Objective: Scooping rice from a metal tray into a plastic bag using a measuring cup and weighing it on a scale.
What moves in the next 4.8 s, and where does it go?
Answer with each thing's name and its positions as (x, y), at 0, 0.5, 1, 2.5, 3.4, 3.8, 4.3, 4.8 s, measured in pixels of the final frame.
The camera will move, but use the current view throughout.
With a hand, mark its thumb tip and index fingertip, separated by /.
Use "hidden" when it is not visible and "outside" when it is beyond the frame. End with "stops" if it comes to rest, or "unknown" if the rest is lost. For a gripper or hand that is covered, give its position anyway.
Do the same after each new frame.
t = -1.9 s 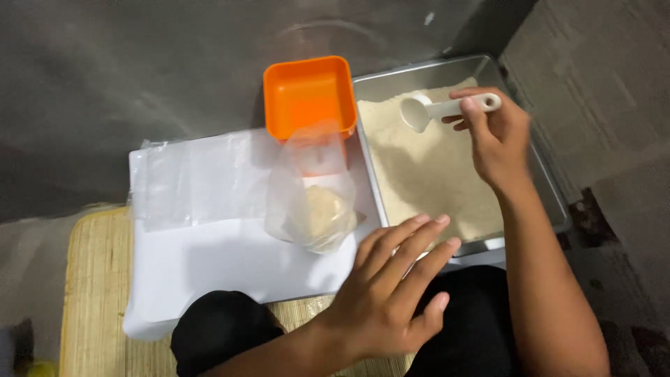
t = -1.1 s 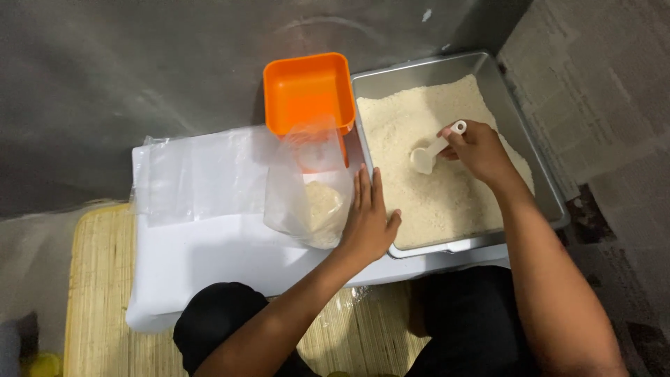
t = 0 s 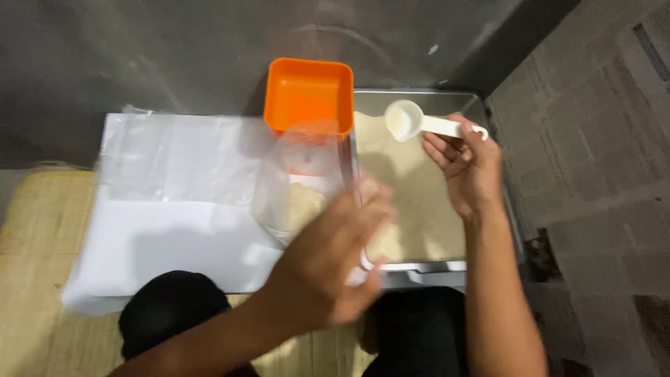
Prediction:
white measuring scoop: (427, 124) (346, 145) (367, 138) (414, 144) (336, 150) (343, 160) (430, 155) (406, 181)
left hand: (375, 255)/(388, 206) (282, 187)/(270, 146) (299, 193)/(289, 144) (379, 238)/(379, 200) (280, 198)/(261, 151) (286, 193)/(267, 141) (387, 263)/(389, 216) (371, 240)/(364, 196)
right hand: (467, 127)/(449, 120) (389, 151)/(373, 136) (393, 160)/(387, 140) (444, 135)/(431, 140) (365, 164)/(357, 149) (370, 183)/(363, 173) (447, 148)/(443, 146) (421, 172)/(414, 171)

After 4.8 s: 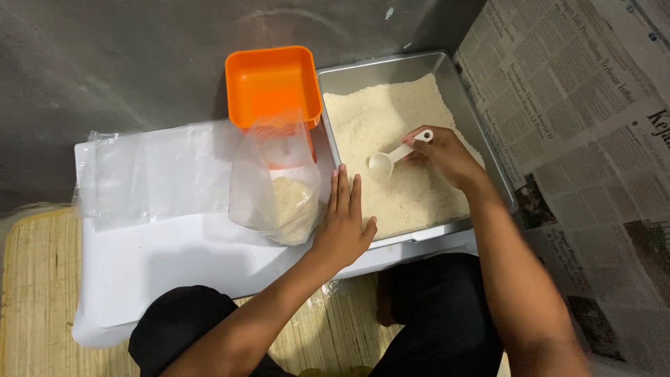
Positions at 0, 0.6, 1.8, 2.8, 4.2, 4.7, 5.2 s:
white measuring scoop: (398, 154) (406, 104) (305, 141) (401, 146) (391, 97) (316, 135) (344, 126)
left hand: (371, 219)/(357, 176) (380, 255)/(391, 219) (267, 189)/(250, 141) (370, 222)/(361, 179) (374, 281)/(387, 249) (277, 204)/(258, 162) (264, 205)/(248, 150)
right hand: (411, 142)/(404, 142) (435, 111)/(429, 100) (351, 156)/(343, 152) (426, 147)/(417, 145) (420, 114)/(412, 111) (354, 149)/(349, 134) (342, 159)/(348, 149)

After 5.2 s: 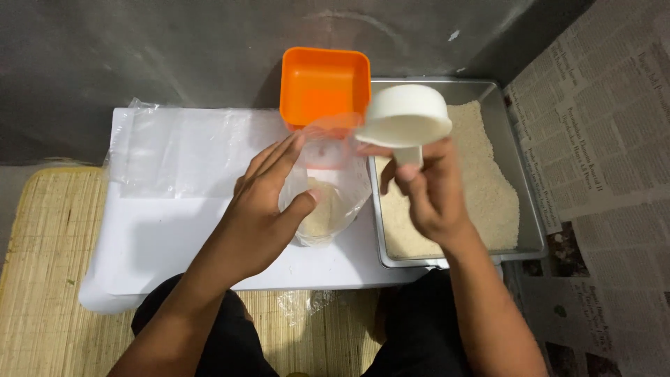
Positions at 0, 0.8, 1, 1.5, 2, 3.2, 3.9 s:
white measuring scoop: (406, 134) (415, 88) (445, 72) (442, 150) (437, 175) (374, 130) (444, 117)
clear plastic bag of rice: (327, 186) (327, 170) (331, 172) (331, 172) (331, 172) (329, 181) (331, 167)
left hand: (310, 197)/(301, 141) (288, 183)/(298, 127) (341, 214)/(337, 155) (401, 234)/(407, 191) (389, 209)/(384, 167) (295, 162)/(285, 187) (408, 292)/(374, 276)
right hand: (396, 166)/(405, 157) (420, 137)/(422, 130) (451, 116)/(447, 109) (472, 161)/(464, 155) (465, 173)/(463, 185) (408, 148)/(399, 145) (468, 131)/(463, 126)

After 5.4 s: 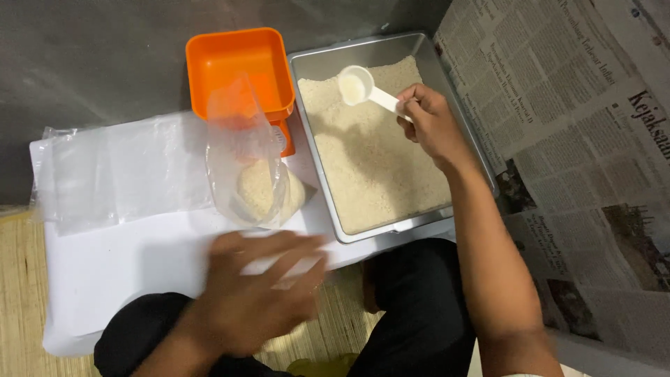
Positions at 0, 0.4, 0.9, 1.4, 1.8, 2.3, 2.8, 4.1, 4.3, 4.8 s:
white measuring scoop: (374, 94) (311, 102) (257, 136) (267, 125) (372, 102) (379, 141) (375, 114) (265, 127) (336, 88) (359, 133)
clear plastic bag of rice: (252, 163) (249, 175) (247, 181) (247, 180) (246, 173) stops
left hand: (308, 263)/(325, 245) (165, 186)/(214, 170) (170, 190)/(202, 181) (179, 177)/(197, 177) (351, 234)/(360, 236) (341, 197)/(338, 168) (342, 239)/(352, 225) (176, 163)/(167, 164) (297, 258)/(293, 252) (349, 209)/(340, 173)
right hand: (402, 105)/(396, 109) (354, 117)/(343, 112) (303, 141)/(297, 133) (321, 130)/(310, 120) (397, 104)/(391, 102) (402, 134)/(395, 133) (403, 114)/(396, 118) (311, 123)/(299, 117) (361, 104)/(360, 100) (388, 139)/(378, 131)

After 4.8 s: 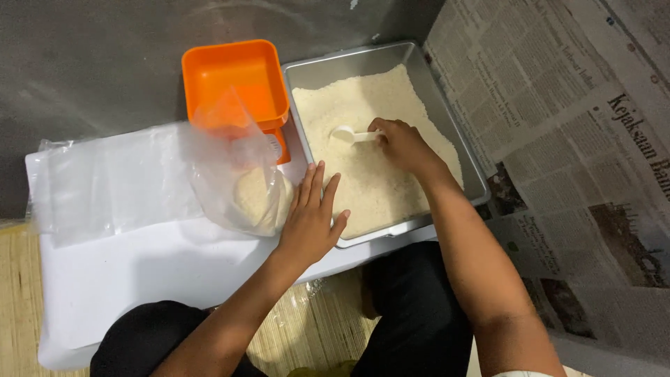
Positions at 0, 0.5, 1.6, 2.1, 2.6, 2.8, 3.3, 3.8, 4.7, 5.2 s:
white measuring scoop: (355, 136) (363, 127) (251, 136) (236, 144) (360, 111) (375, 129) (379, 147) (358, 116) (237, 150) (351, 150)
clear plastic bag of rice: (242, 173) (242, 173) (239, 189) (237, 185) (232, 179) (232, 179) (232, 179) (232, 179) (233, 191) (226, 187)
left hand: (345, 211)/(336, 176) (345, 211)/(338, 178) (181, 172)/(198, 173) (173, 163)/(188, 176) (341, 253)/(344, 258) (346, 221)/(355, 198) (336, 213)/(331, 183) (335, 269)/(333, 279) (167, 158)/(186, 181) (141, 198)/(139, 179)
right hand: (383, 142)/(373, 134) (381, 134)/(383, 131) (269, 149)/(282, 130) (278, 146)/(270, 137) (379, 116)/(377, 111) (397, 134)/(391, 127) (401, 143)/(396, 146) (386, 124)/(377, 120) (287, 143)/(267, 142) (351, 163)/(357, 145)

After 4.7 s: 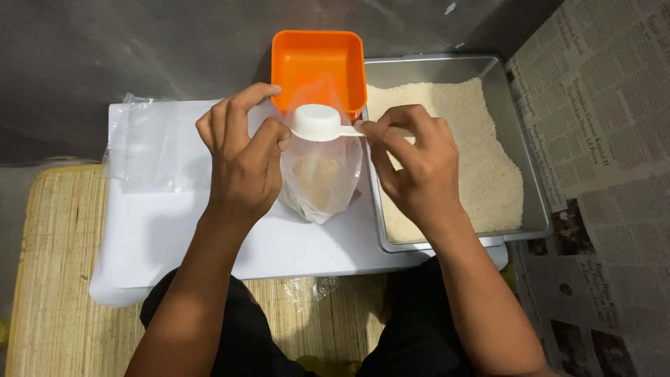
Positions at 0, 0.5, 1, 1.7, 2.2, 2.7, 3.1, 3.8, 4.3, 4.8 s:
white measuring scoop: (337, 128) (423, 149) (427, 158) stops
clear plastic bag of rice: (319, 168) (313, 162) (321, 157) (310, 203) (311, 195) (310, 196) (317, 185) (317, 184) (316, 180) (309, 201)
left hand: (271, 124)/(282, 149) (237, 157)/(238, 138) (322, 236)/(297, 213) (285, 203)/(285, 183) (290, 201)/(290, 185) (279, 214)/(263, 190) (313, 198)/(303, 186) (290, 204)/(290, 187) (267, 187)/(281, 173) (282, 193)/(279, 170)
right hand: (379, 131)/(363, 126) (418, 162)/(426, 145) (351, 181)/(346, 168) (347, 176)/(329, 168) (357, 182)/(336, 174) (362, 188)/(342, 174) (355, 198)/(346, 185) (348, 201)/(353, 187) (344, 206)/(350, 183) (352, 185)/(337, 171)

